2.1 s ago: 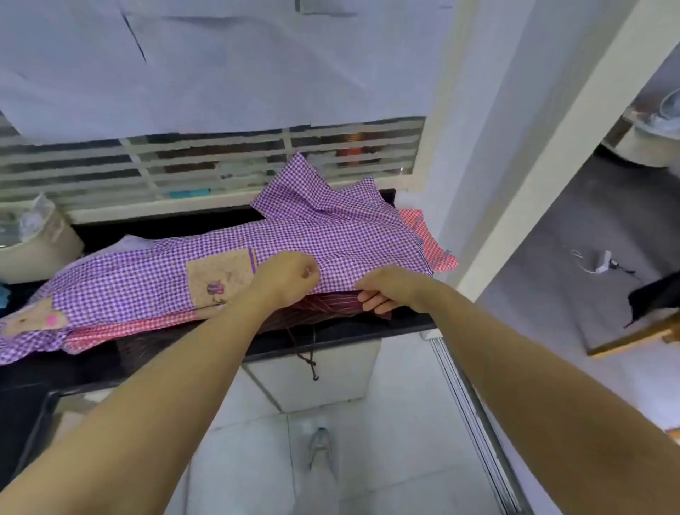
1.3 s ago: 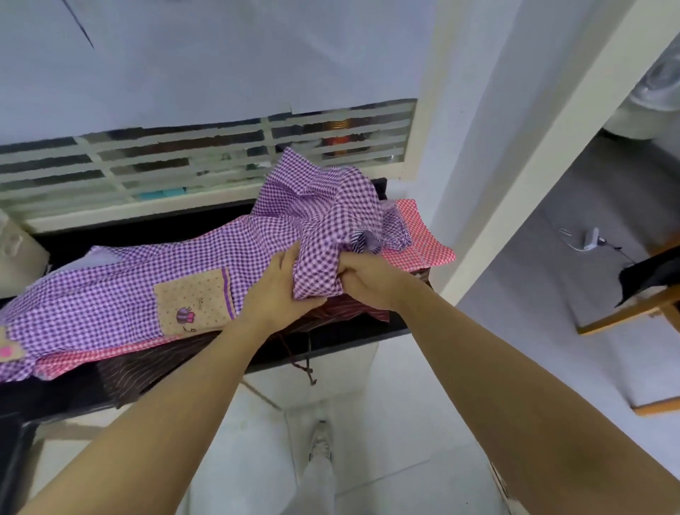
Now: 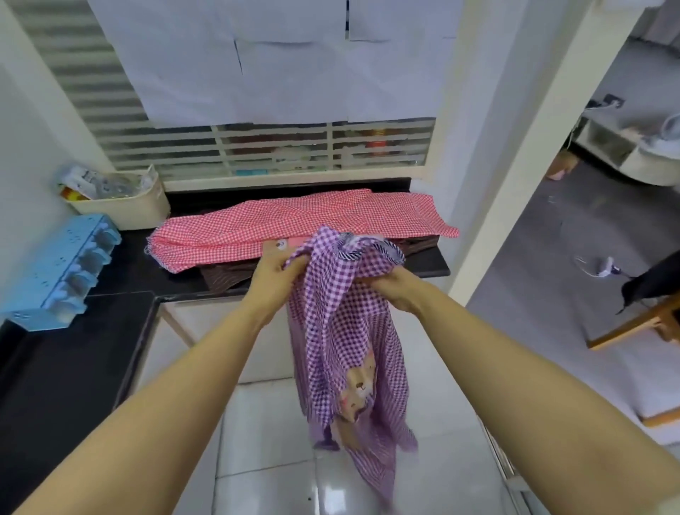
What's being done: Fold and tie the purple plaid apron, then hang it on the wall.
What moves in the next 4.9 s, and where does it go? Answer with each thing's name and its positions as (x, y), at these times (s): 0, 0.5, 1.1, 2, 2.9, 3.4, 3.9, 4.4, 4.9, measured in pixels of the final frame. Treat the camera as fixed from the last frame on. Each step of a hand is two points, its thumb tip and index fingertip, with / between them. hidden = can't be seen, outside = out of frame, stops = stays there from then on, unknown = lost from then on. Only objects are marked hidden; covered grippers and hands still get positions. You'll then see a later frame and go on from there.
purple plaid apron: (348, 340) (334, 341) (332, 332) (346, 324) (341, 352) (344, 353) (353, 372) (354, 368) (355, 363)
left hand: (305, 255)/(313, 268) (308, 274)/(310, 281) (273, 244)/(284, 261) (273, 245)/(287, 254) (280, 283)/(289, 297) (283, 280)/(284, 292) (290, 291)/(301, 297) (319, 278)/(332, 283) (332, 297)/(326, 297)
right hand: (351, 276)/(343, 265) (373, 261)/(362, 262) (379, 246)/(387, 258) (385, 230)/(379, 245) (393, 282)/(400, 286) (382, 288)/(383, 287) (379, 306)/(372, 314) (341, 278)/(333, 255) (354, 279)/(345, 285)

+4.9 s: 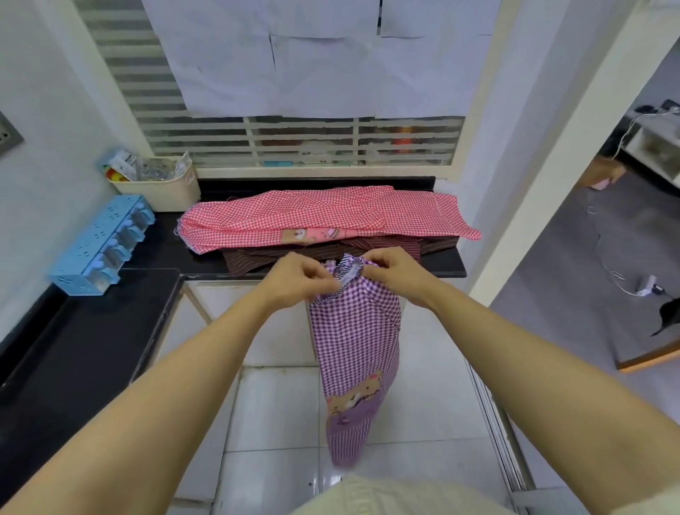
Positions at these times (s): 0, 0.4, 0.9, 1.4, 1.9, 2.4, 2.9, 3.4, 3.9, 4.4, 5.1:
purple plaid apron: (355, 348) (364, 344) (376, 320) (372, 357) (376, 365) (373, 367) (380, 370) (392, 371) (354, 372) (337, 374) (330, 362)
left hand: (338, 283)/(333, 283) (343, 294)/(330, 293) (347, 254)/(345, 256) (355, 317)/(350, 316) (338, 317)/(329, 327) (348, 288)/(332, 303) (304, 304)/(298, 311) (359, 314)/(335, 268) (344, 294)/(359, 304) (330, 291)/(337, 309) (308, 288)/(323, 295)
right hand: (361, 268)/(352, 273) (368, 271)/(356, 275) (383, 222)/(374, 229) (372, 283)/(370, 290) (385, 286)/(384, 297) (390, 283)/(391, 293) (397, 287)/(405, 298) (371, 286)/(379, 296) (385, 342)/(382, 340) (362, 368)/(354, 355) (346, 329)/(340, 322)

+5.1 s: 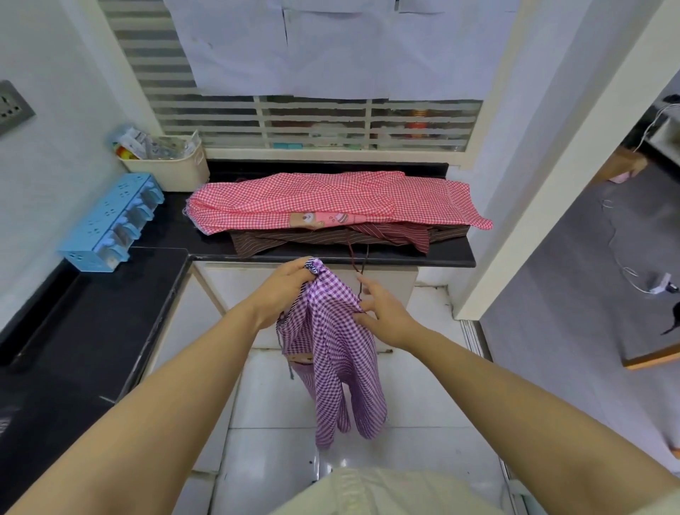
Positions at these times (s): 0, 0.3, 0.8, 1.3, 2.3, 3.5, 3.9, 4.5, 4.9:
purple plaid apron: (335, 345) (335, 335) (361, 340) (401, 346) (380, 293) (333, 295) (329, 302) (342, 258) (325, 181)
left hand: (315, 271)/(330, 278) (299, 263)/(310, 272) (296, 244)/(306, 252) (365, 305)/(361, 245) (379, 262)/(365, 276) (336, 239)/(340, 245) (322, 235)/(327, 244) (289, 217)/(280, 232) (264, 156)/(263, 161)
right hand: (352, 314)/(346, 306) (374, 288)/(376, 296) (386, 327)/(396, 330) (390, 285)/(379, 295) (402, 243)/(419, 245) (360, 290)/(354, 293) (355, 304)/(353, 303) (419, 233)/(414, 241) (387, 147)/(383, 151)

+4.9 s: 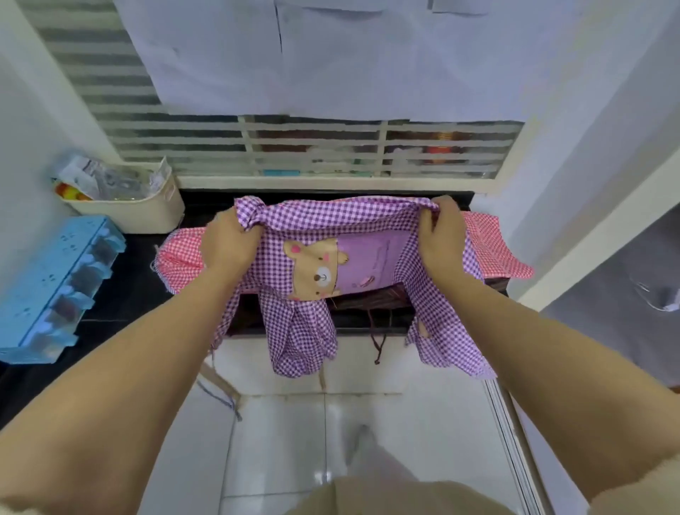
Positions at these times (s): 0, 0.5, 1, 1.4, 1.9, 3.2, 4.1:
purple plaid apron: (345, 255) (333, 226) (323, 238) (317, 234) (310, 219) (349, 238) (371, 230)
left hand: (259, 221)/(256, 226) (236, 170)/(221, 171) (334, 201)/(337, 199) (316, 182)/(312, 188) (361, 212)/(360, 210) (385, 260)/(363, 243) (440, 274)/(428, 273)
right hand: (431, 207)/(424, 212) (357, 176)/(359, 184) (348, 202)/(348, 206) (411, 233)/(420, 238) (391, 207)/(383, 232) (496, 214)/(506, 210) (476, 241)/(479, 236)

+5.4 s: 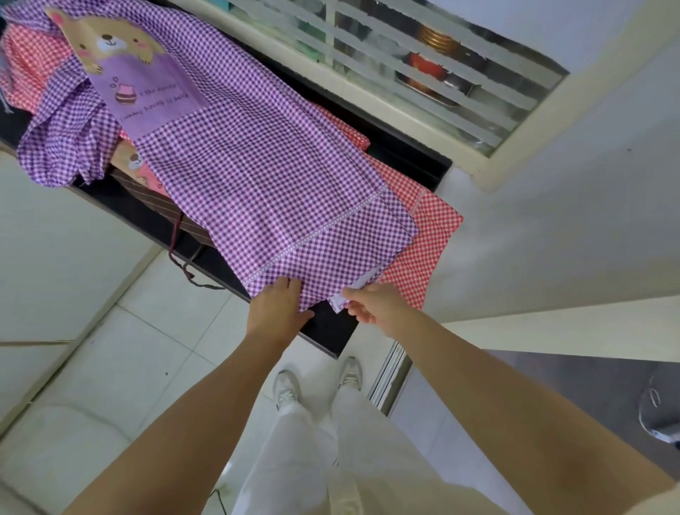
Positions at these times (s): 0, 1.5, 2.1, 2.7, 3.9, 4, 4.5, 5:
purple plaid apron: (212, 154) (203, 149) (188, 154) (180, 155) (180, 166) (180, 166) (183, 160) (193, 165)
left hand: (312, 306)/(299, 280) (289, 298)/(296, 294) (283, 311)/(291, 301) (274, 316)/(283, 309) (262, 310)/(268, 309) (264, 312)/(268, 310) (267, 318)/(256, 316) (271, 313)/(259, 318)
right hand: (342, 291)/(346, 296) (349, 288)/(350, 295) (276, 331)/(274, 326) (287, 308)/(287, 312) (268, 329)/(271, 328) (269, 326)/(273, 327) (317, 304)/(315, 313) (348, 272)/(366, 259)

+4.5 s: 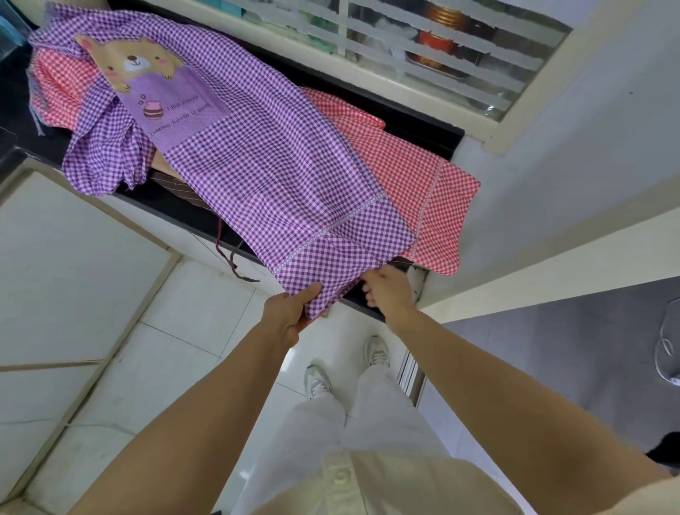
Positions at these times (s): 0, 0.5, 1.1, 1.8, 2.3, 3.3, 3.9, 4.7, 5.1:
purple plaid apron: (234, 149) (239, 154) (262, 150) (272, 162) (268, 157) (258, 147) (255, 147) (258, 152) (247, 151)
left hand: (322, 288)/(308, 290) (325, 284)/(309, 293) (335, 282)/(312, 297) (349, 288)/(317, 304) (280, 232)/(278, 249) (255, 191)/(245, 208) (240, 176)/(234, 193) (254, 187)/(248, 197) (202, 151)/(204, 160)
right hand: (365, 272)/(364, 279) (385, 242)/(400, 229) (401, 215)/(411, 224) (407, 213)/(422, 223) (362, 161)/(370, 162) (341, 142)/(335, 150) (336, 132)/(344, 156) (361, 140)/(353, 135) (337, 137)/(340, 120)

